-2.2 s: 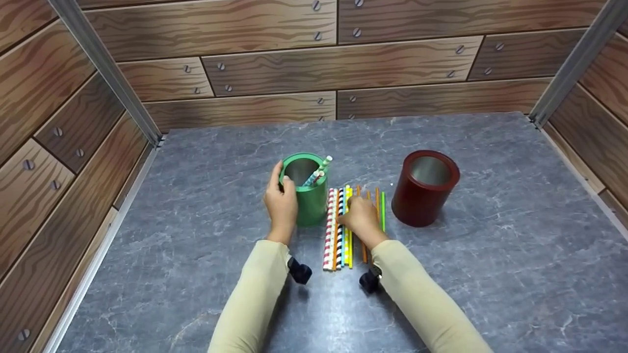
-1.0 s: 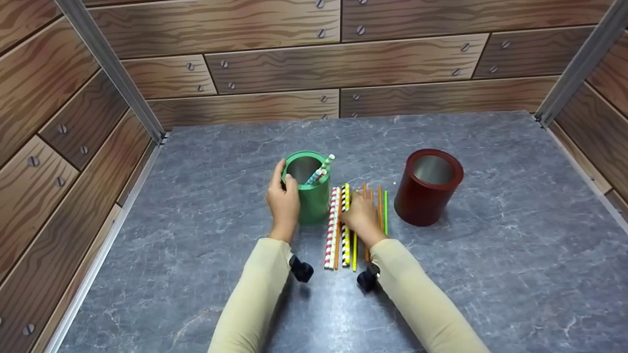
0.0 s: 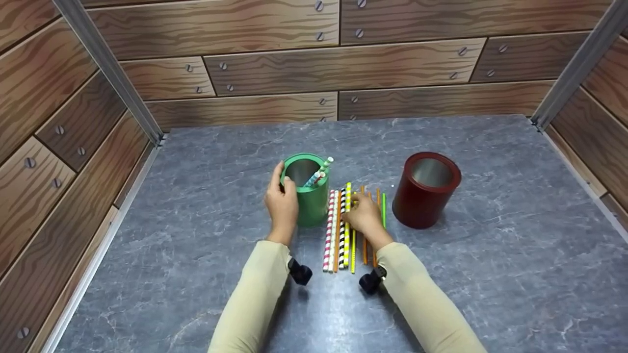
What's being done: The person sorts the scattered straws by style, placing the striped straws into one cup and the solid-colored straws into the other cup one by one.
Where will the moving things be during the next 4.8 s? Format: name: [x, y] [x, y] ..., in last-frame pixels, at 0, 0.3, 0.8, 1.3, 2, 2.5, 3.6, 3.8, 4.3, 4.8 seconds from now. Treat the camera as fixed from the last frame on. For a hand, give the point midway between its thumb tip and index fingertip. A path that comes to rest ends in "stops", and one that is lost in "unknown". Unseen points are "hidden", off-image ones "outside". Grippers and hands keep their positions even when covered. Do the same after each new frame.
yellow and white striped straw: [347, 223] [348, 221] [350, 214] [349, 201] [357, 179] [367, 169] [362, 171] [358, 170] [344, 172] [331, 174]
right hand: [356, 210] [355, 208] [358, 201] [361, 188] [374, 169] [386, 165] [377, 173] [372, 171] [356, 170] [338, 177]

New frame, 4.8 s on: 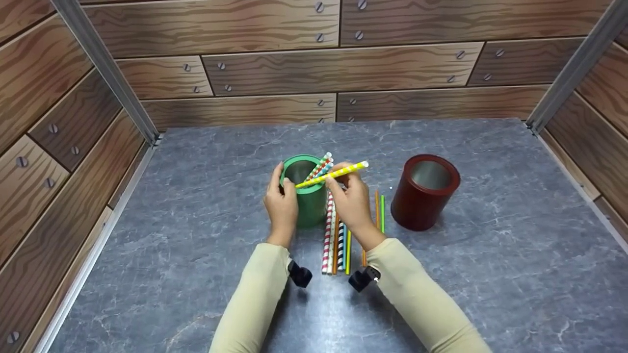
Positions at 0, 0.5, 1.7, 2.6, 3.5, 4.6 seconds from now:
yellow and white striped straw: [331, 176] [317, 178] stops
right hand: [338, 178] [333, 180] [350, 190] [350, 206] [348, 219] [348, 224]

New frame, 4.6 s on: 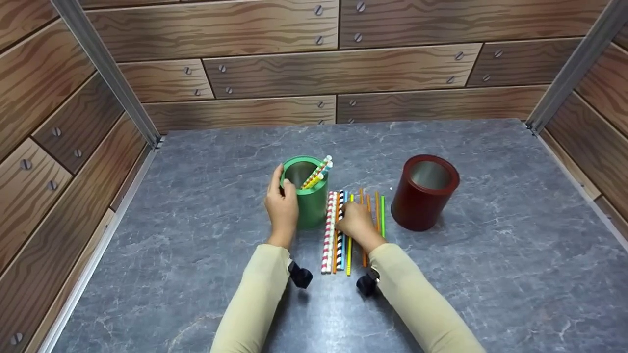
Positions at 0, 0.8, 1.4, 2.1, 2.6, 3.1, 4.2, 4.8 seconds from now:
black and white striped straw: [339, 230] [342, 231] [343, 231] [346, 234] [346, 232] [349, 228] [347, 207] [353, 192]
right hand: [348, 225] [351, 226] [350, 227] [347, 225] [349, 225] [354, 217] [359, 200] [366, 189]

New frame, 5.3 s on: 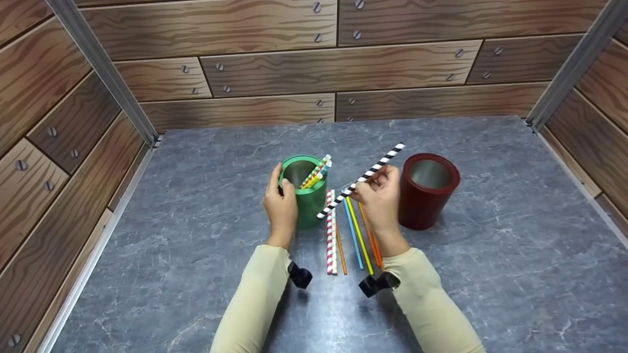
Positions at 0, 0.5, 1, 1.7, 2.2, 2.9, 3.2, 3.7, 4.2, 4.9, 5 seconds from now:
black and white striped straw: [361, 180] [369, 174] [363, 173] [340, 170] [329, 171] [325, 173] [322, 175] stops
right hand: [373, 182] [379, 178] [372, 176] [349, 174] [336, 178] [333, 178] [334, 178] [335, 181] [345, 184] [349, 204] [349, 206]

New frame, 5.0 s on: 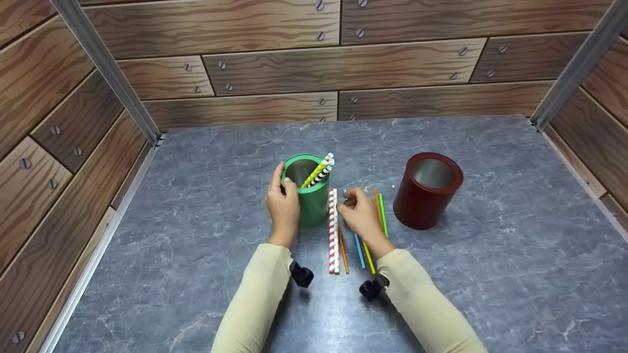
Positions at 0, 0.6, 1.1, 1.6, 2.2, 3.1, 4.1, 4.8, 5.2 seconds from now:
white straw with pale pattern: [336, 231] [336, 231] [333, 231] [332, 230] [334, 228] [338, 226] [341, 207] [342, 190] [346, 177]
right hand: [351, 205] [345, 213] [342, 220] [340, 221] [343, 218] [346, 214] [349, 199] [351, 184] [355, 173]

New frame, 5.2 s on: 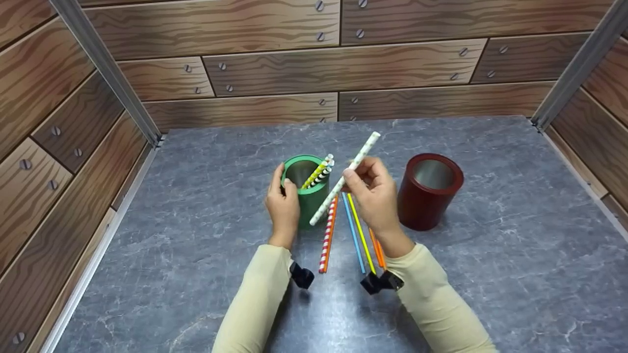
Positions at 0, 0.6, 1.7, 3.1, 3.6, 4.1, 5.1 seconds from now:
white straw with pale pattern: [345, 178] [353, 167] [328, 180] [315, 183] [308, 183] stops
right hand: [355, 174] [366, 169] [339, 183] [325, 190] [327, 190] [347, 188] [340, 220]

